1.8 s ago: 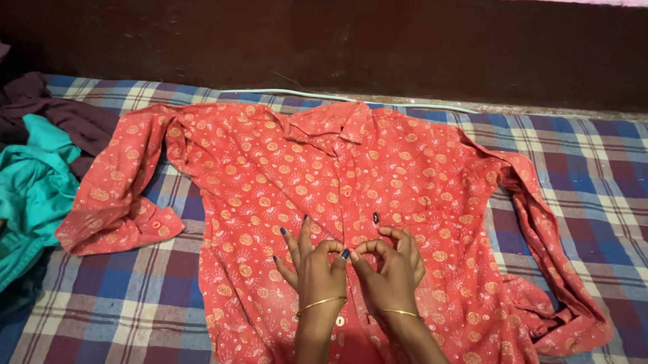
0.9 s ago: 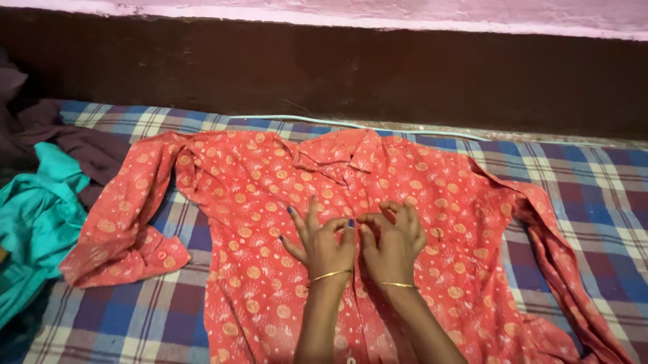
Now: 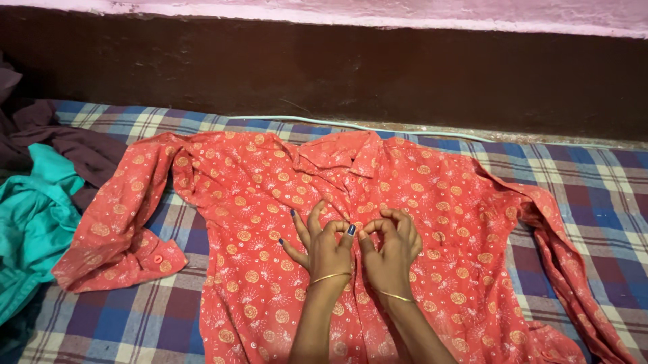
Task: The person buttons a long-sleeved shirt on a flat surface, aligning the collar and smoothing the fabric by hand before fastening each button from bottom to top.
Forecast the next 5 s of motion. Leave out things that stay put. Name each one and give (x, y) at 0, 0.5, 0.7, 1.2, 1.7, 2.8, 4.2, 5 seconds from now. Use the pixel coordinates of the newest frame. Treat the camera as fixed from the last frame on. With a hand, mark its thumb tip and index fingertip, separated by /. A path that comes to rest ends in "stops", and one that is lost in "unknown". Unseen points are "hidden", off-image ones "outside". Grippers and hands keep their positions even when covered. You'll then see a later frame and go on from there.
red patterned long-sleeved shirt: (356, 283) (356, 285) (354, 288) (318, 266) (338, 271) (339, 261) (352, 267) (357, 269)
left hand: (353, 232)/(350, 234) (356, 235)/(350, 230) (359, 241)/(353, 230) (495, 274)/(477, 234) outside (304, 173)/(288, 154) (355, 355)/(355, 293) outside/(371, 346)
right hand: (359, 236)/(366, 232) (360, 235)/(358, 223) (395, 230)/(387, 217) (536, 244)/(535, 241) outside (452, 171)/(451, 160) (499, 293)/(515, 281) (510, 335)/(533, 324)

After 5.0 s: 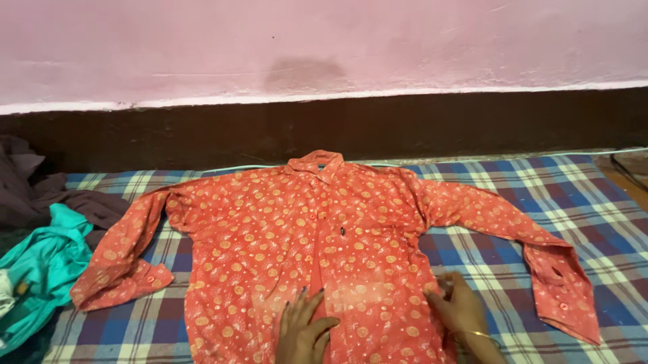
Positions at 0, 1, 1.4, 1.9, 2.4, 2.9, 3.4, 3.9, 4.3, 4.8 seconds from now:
left hand: (327, 334)/(333, 316) (303, 335)/(296, 315) (317, 327)/(312, 314) (322, 335)/(318, 324) (305, 255)/(306, 249) (317, 224)/(315, 224) stops
right hand: (427, 291)/(442, 281) (343, 334)/(349, 321) (341, 327)/(344, 303) (339, 333)/(336, 308) (327, 245)/(331, 242) (322, 225)/(328, 224) (329, 220)/(326, 221) (323, 228)/(324, 221) stops

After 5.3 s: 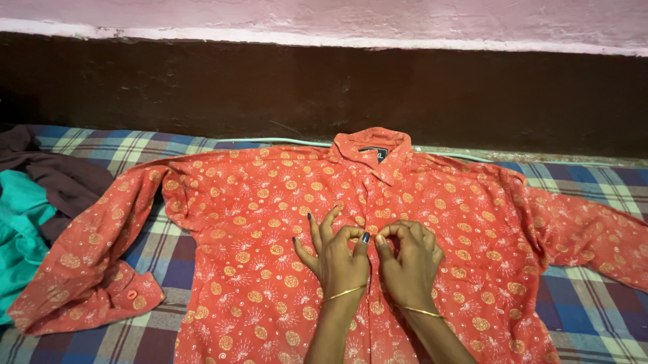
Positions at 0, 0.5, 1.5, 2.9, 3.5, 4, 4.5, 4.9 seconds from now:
left hand: (366, 240)/(364, 236) (365, 242)/(361, 234) (364, 308)/(362, 303) (364, 304)/(362, 303) (362, 308)/(364, 300) (368, 305)/(366, 301) (360, 309)/(364, 300) (355, 310)/(351, 286)
right hand: (377, 240)/(382, 237) (378, 240)/(376, 232) (380, 315)/(389, 302) (386, 305)/(383, 299) (375, 311)/(378, 301) (373, 312)/(381, 302) (381, 308)/(383, 297) (379, 308)/(377, 297)

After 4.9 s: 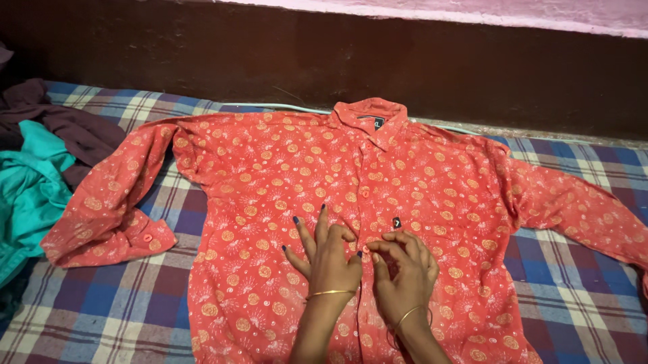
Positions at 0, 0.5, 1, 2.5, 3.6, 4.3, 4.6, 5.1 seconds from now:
red patterned long-sleeved shirt: (364, 253) (363, 256) (361, 253) (361, 248) (359, 260) (359, 246) (365, 232) (371, 205)
left hand: (351, 260)/(349, 238) (346, 302)/(344, 291) (356, 319)/(355, 310) (358, 308)/(358, 299) outside/(341, 360) (285, 278)/(290, 275) (290, 232)/(288, 221) (322, 229)/(318, 196)
right hand: (373, 257)/(372, 248) (381, 290)/(373, 270) (365, 340)/(376, 308) (372, 312)/(374, 307) outside/(362, 360) (461, 293)/(460, 291) (478, 240)/(487, 236) (438, 233)/(442, 203)

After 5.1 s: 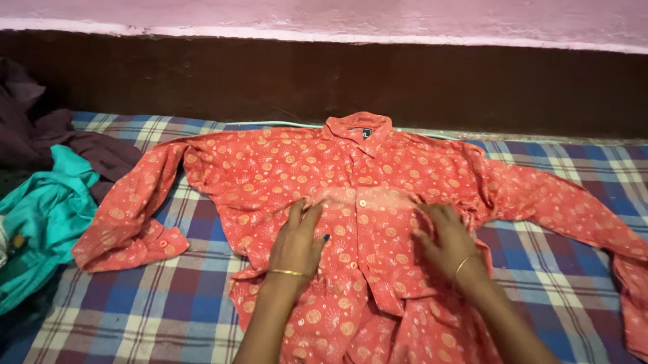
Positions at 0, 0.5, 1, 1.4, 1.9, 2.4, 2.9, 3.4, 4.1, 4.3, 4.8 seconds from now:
red patterned long-sleeved shirt: (360, 212) (356, 230) (361, 232) (356, 226) (350, 231) stops
left hand: (319, 234)/(314, 206) (264, 264)/(236, 251) (241, 225)/(225, 183) (232, 232)/(205, 199) outside/(292, 338) outside outside (297, 336)/(298, 332) (295, 339)/(297, 334) (314, 345)/(305, 339) (336, 340)/(336, 336)
right hand: (419, 233)/(422, 207) outside outside outside outside outside outside outside outside outside outside

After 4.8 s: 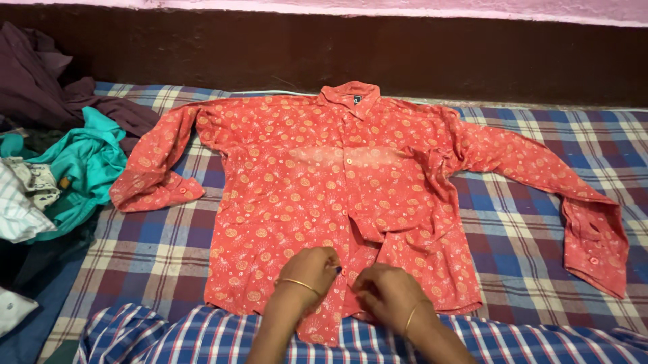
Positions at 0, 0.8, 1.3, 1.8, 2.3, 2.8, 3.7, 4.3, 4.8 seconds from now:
left hand: (332, 269)/(333, 268) (357, 267)/(350, 251) (406, 300)/(399, 294) (391, 297)/(394, 290) (407, 321)/(408, 324) (346, 236)/(348, 234) (350, 228)/(345, 225) (353, 226)/(352, 222) (351, 227)/(352, 220)
right hand: (362, 294)/(361, 287) (364, 323)/(358, 317) (448, 292)/(454, 281) (457, 274)/(462, 269) (463, 289)/(479, 292) (390, 245)/(391, 241) (369, 236)/(369, 232) (372, 234)/(366, 227) (364, 233)/(365, 226)

